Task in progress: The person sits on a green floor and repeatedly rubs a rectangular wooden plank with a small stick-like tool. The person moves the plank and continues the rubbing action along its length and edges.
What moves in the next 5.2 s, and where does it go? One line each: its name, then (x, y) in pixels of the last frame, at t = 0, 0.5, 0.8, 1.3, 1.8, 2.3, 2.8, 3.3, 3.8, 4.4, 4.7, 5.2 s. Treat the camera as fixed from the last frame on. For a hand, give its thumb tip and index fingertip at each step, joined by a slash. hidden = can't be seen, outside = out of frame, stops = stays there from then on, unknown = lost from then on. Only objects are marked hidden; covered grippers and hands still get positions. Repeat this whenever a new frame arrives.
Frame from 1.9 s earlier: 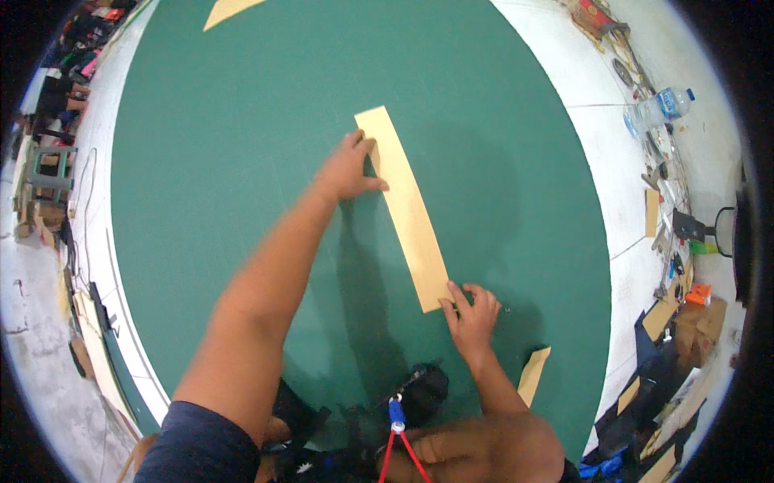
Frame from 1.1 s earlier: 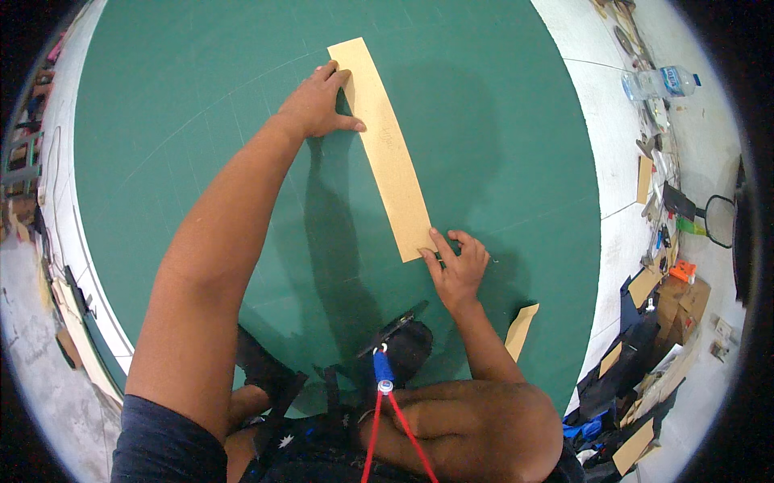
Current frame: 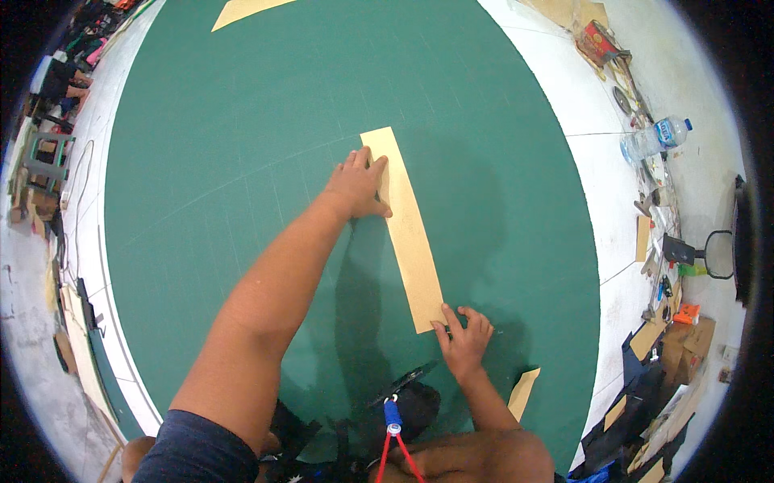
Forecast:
thin yellow stick tool: (445, 325) (446, 326) (445, 325) (445, 325) (443, 326) (451, 326) (434, 151) (404, 127) (410, 186) (428, 255) (435, 285) (445, 337)
left hand: (384, 217)/(381, 155) (383, 217)/(380, 156) (384, 217)/(381, 155) (383, 216)/(379, 155) (385, 215)/(383, 163) (394, 237)/(382, 159) stops
right hand: (434, 325)/(445, 308) (433, 326)/(444, 309) (434, 325)/(444, 308) (434, 323)/(444, 305) (432, 322)/(442, 306) (446, 319)/(452, 303) (433, 150)/(431, 146) (399, 128)/(398, 125) (410, 187)/(407, 178) (433, 263)/(425, 255) (432, 259)/(424, 246) (447, 339)/(441, 326)

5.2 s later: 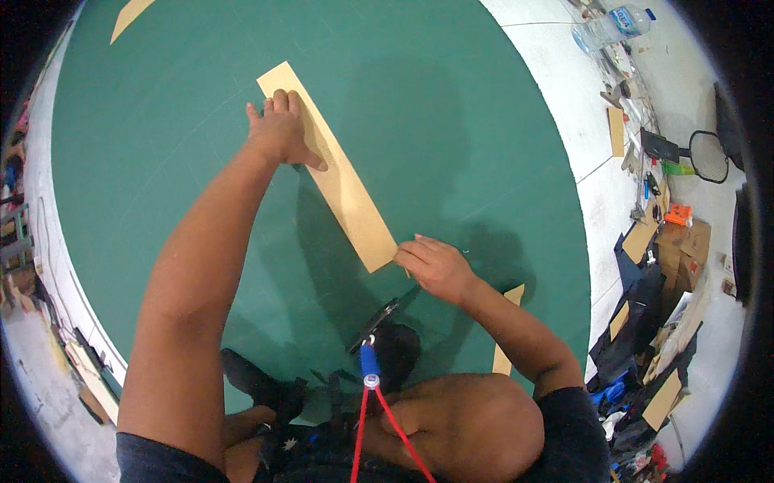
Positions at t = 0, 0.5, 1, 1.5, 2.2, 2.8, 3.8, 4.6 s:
long tan rectangular strip: (329, 165) (329, 165) (332, 164) (332, 164) (331, 164) (353, 196) (384, 153) (367, 124)
thin yellow stick tool: (405, 267) (401, 226) (379, 199) (408, 257) (396, 196) (342, 246) (410, 243) hidden
left hand: (315, 170)/(288, 92) (318, 172)/(315, 123) (358, 216)/(318, 136) unknown
right hand: (408, 268)/(397, 256) (399, 233)/(392, 220) (380, 203)/(371, 191) (412, 262)/(402, 250) (396, 203)/(391, 191) (343, 268)/(345, 250) (403, 262)/(401, 240) (434, 201)/(424, 181)

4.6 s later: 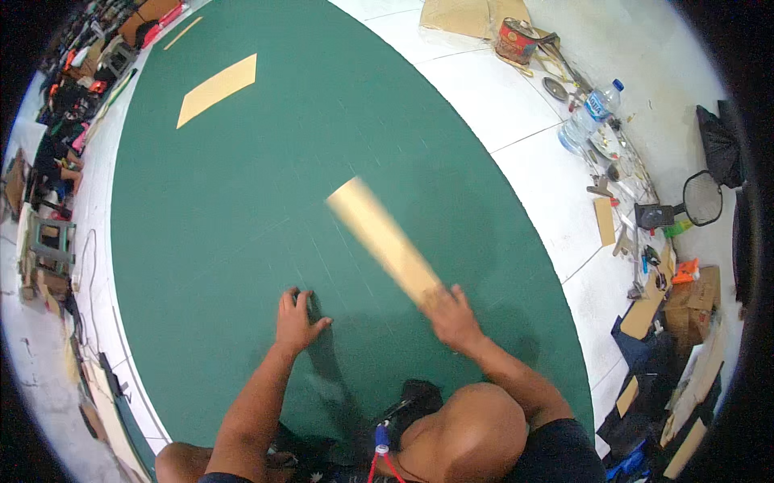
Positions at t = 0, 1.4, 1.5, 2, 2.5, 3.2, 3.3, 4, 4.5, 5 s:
long tan rectangular strip: (387, 244) (384, 259) stops
thin yellow stick tool: hidden (436, 316) (434, 315) (434, 318) (436, 318) (441, 315) (442, 317) (435, 317) (435, 319) (407, 260)
left hand: (326, 322)/(306, 293) (361, 242)/(345, 211) (359, 242)/(343, 210) (357, 242)/(340, 203) (357, 243)/(340, 204) (359, 245)/(336, 200) (364, 251)/(338, 199) (361, 256)/(337, 199) (375, 262)/(351, 205) (377, 266)/(355, 202)
right hand: (439, 307)/(431, 291) (423, 336)/(422, 322) (421, 336)/(420, 323) (420, 339)/(419, 324) (421, 338)/(420, 324) (423, 335)/(424, 317) (424, 335)/(424, 318) (421, 337)/(419, 323) (424, 338)/(422, 327) (392, 201)/(388, 192)

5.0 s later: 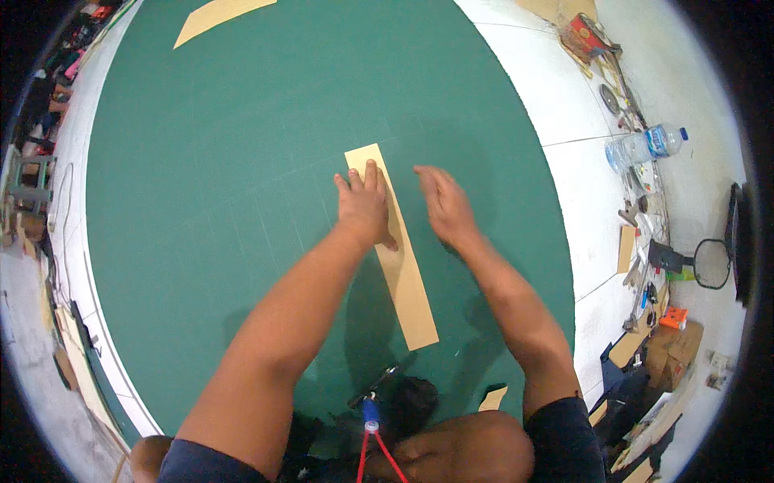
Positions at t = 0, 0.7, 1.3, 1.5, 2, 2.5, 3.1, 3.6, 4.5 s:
thin yellow stick tool: (424, 250) (393, 140) (401, 216) (407, 240) (421, 294) (422, 292) (433, 236) (412, 231) (442, 345)
left hand: (387, 249)/(374, 170) (388, 251)/(376, 171) (384, 249)/(372, 168) (382, 250)/(370, 168) (380, 248)/(367, 165) (404, 323)/(394, 257) (411, 334)/(398, 259) unknown
right hand: (423, 181)/(419, 168) (383, 143)/(383, 139) (404, 223)/(401, 216) (410, 241)/(402, 233) (421, 318)/(413, 302) (420, 314)/(413, 300) (425, 239)/(421, 227) (413, 235)/(407, 224) (441, 348)/(436, 336)

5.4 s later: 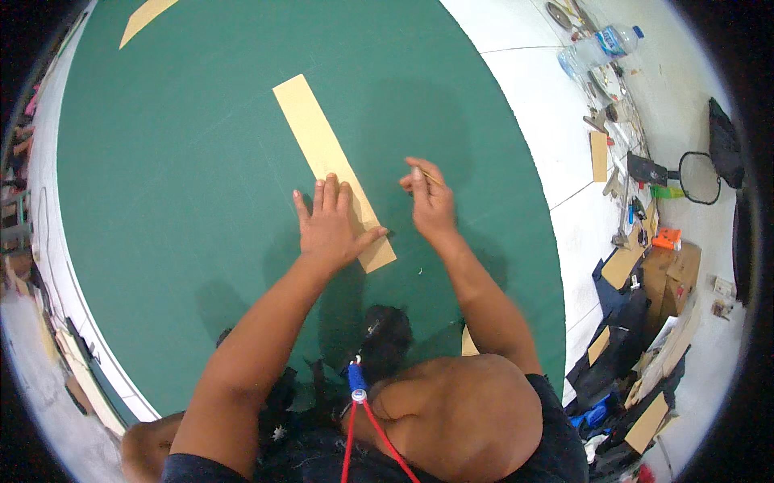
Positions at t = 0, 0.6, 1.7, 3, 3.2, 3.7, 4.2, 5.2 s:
long tan rectangular strip: (334, 171) (397, 180) (367, 155) stops
thin yellow stick tool: (429, 178) (436, 186) (427, 235) (428, 241) (426, 242) (426, 243) (435, 236) (439, 245)
left hand: (377, 239)/(341, 182) (326, 217)/(335, 193) (340, 129)/(319, 90) (346, 147)/(315, 84) (345, 146)/(314, 85) (345, 148)/(331, 87) (358, 155)/(332, 87) (357, 153)/(333, 83)
right hand: (410, 176)/(404, 169) (420, 206)/(421, 187) (413, 245)/(414, 231) (410, 247)/(411, 231) (408, 248)/(410, 232) (409, 247)/(411, 236) (423, 234)/(423, 220) (424, 253)/(422, 239)

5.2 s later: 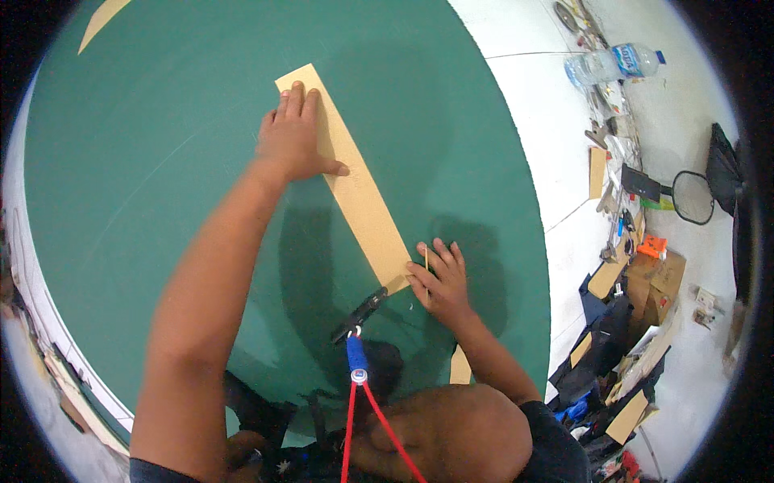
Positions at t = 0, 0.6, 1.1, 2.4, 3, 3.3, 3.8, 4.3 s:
thin yellow stick tool: (427, 270) (429, 268) (429, 268) (419, 108) (331, 60) (323, 67) (374, 185) hidden
left hand: (338, 172)/(309, 88) (345, 176)/(308, 95) (344, 176)/(306, 96) (341, 183)/(309, 92) (343, 188)/(314, 95) (342, 188)/(314, 94) (338, 187)/(306, 92) (330, 186)/(303, 92)
right hand: (411, 278)/(410, 265) (412, 277)/(411, 264) (413, 276)/(413, 264) (397, 104)/(393, 98) (322, 62)/(320, 59) (321, 68)/(318, 64) (374, 187)/(366, 176) (394, 234)/(385, 222)

